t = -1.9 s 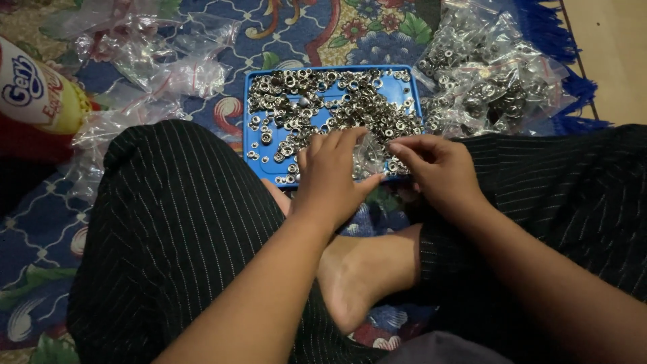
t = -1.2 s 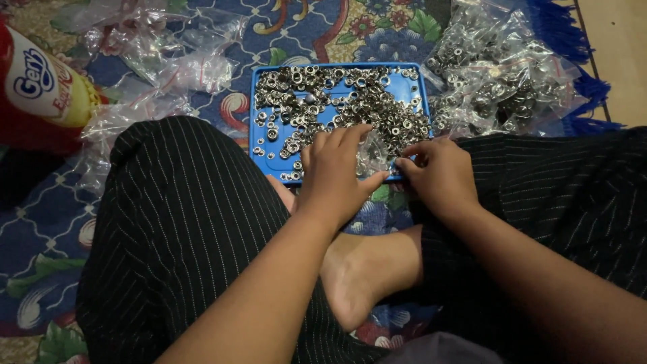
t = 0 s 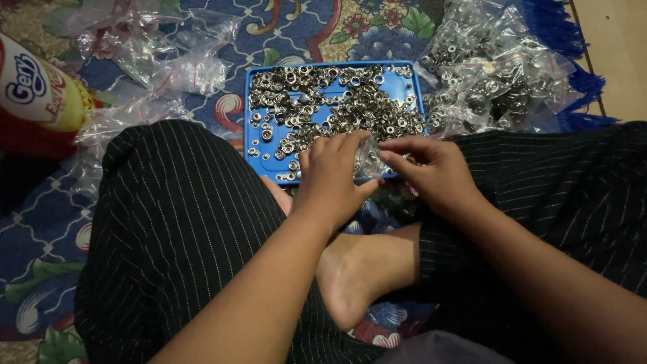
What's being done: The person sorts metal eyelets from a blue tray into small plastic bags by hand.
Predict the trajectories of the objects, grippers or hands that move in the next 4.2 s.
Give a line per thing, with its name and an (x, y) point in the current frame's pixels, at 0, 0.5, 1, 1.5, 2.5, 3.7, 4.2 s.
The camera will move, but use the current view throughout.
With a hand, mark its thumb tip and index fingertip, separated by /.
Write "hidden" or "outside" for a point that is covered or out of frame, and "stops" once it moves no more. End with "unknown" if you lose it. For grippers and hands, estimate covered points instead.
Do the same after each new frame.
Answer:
right hand: (384, 163)/(383, 148) (385, 171)/(387, 163) (391, 167)/(391, 162) (394, 150)/(394, 145) (384, 160)/(385, 148) (385, 157)/(387, 139) (383, 165)/(382, 161)

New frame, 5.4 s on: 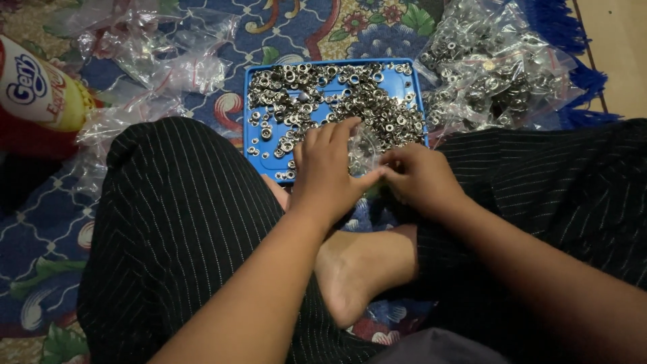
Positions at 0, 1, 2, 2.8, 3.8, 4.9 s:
left hand: (380, 173)/(357, 123) (377, 179)/(360, 128) (377, 175)/(358, 125) (380, 187)/(368, 135) (377, 180)/(362, 130) (373, 174)/(355, 126)
right hand: (383, 174)/(382, 167) (397, 146)/(404, 148) (400, 173)/(398, 167) (399, 141)/(393, 133) (397, 158)/(397, 150) (394, 162)/(394, 158)

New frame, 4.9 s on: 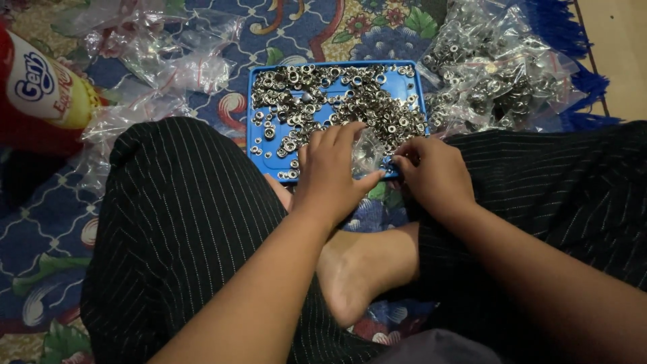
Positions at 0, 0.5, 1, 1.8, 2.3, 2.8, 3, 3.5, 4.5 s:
right hand: (400, 164)/(399, 160) (387, 157)/(390, 150) (402, 159)/(403, 153) (396, 174)/(398, 173) (398, 171)/(398, 168) (399, 171)/(401, 169) (400, 172)/(398, 168) (396, 169)/(395, 159) (387, 173)/(387, 163)

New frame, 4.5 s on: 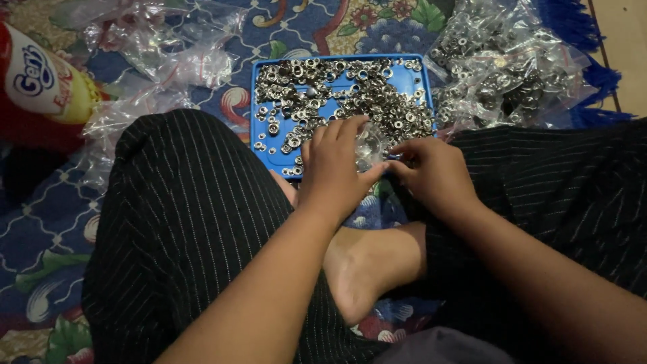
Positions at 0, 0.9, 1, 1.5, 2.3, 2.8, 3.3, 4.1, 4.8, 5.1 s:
left hand: (383, 168)/(364, 120) (380, 175)/(362, 126) (379, 174)/(361, 126) (380, 175)/(363, 125) (379, 172)/(364, 124) (379, 171)/(361, 122) (380, 169)/(360, 122) (380, 171)/(361, 125) (378, 180)/(370, 130) (381, 173)/(369, 128)
right hand: (393, 169)/(393, 158) (384, 161)/(383, 153) (385, 162)/(385, 155) (393, 150)/(396, 143) (431, 148)/(434, 142) (411, 161)/(411, 147) (441, 142)/(450, 121) (422, 154)/(426, 148) (395, 149)/(398, 142) (427, 150)/(436, 138)

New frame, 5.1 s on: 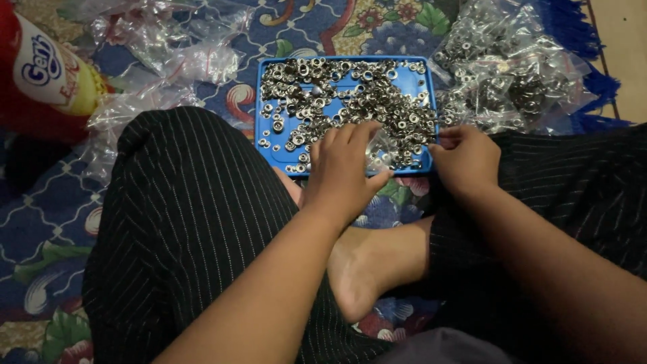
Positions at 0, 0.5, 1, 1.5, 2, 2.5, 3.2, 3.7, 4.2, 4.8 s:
left hand: (387, 173)/(376, 128) (387, 172)/(373, 125) (387, 175)/(375, 128) (385, 175)/(373, 127) (385, 176)/(373, 127) (386, 175)/(373, 127) (387, 168)/(370, 122) (389, 171)/(372, 126) (388, 172)/(372, 126) (389, 186)/(384, 133)
right hand: (432, 151)/(441, 140) (432, 153)/(435, 147) (409, 145)/(409, 133) (407, 149)/(407, 140) (397, 156)/(397, 144) (401, 148)/(402, 131) (410, 163)/(411, 152) (399, 163)/(397, 153) (403, 163)/(403, 156) (395, 157)/(399, 145)

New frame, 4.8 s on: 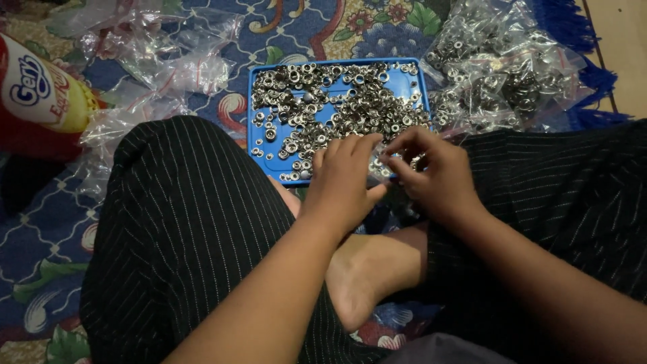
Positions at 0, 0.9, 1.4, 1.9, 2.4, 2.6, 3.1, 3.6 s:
small clear plastic bag of eyelets: (379, 167) (330, 120) (326, 124) (348, 143) (364, 157) (358, 152) (357, 145) (381, 153)
left hand: (382, 191)/(376, 138) (348, 110)/(313, 88) (343, 144)/(325, 92) (357, 164)/(348, 111) (369, 182)/(368, 128) (363, 175)/(361, 118) (345, 167)/(362, 106) (392, 158)/(377, 135)
right hand: (387, 163)/(390, 150) (419, 151)/(422, 139) (399, 174)/(398, 163) (404, 172)/(404, 161) (401, 164)/(396, 148) (394, 158)/(392, 145) (358, 153)/(363, 138) (411, 132)/(405, 135)

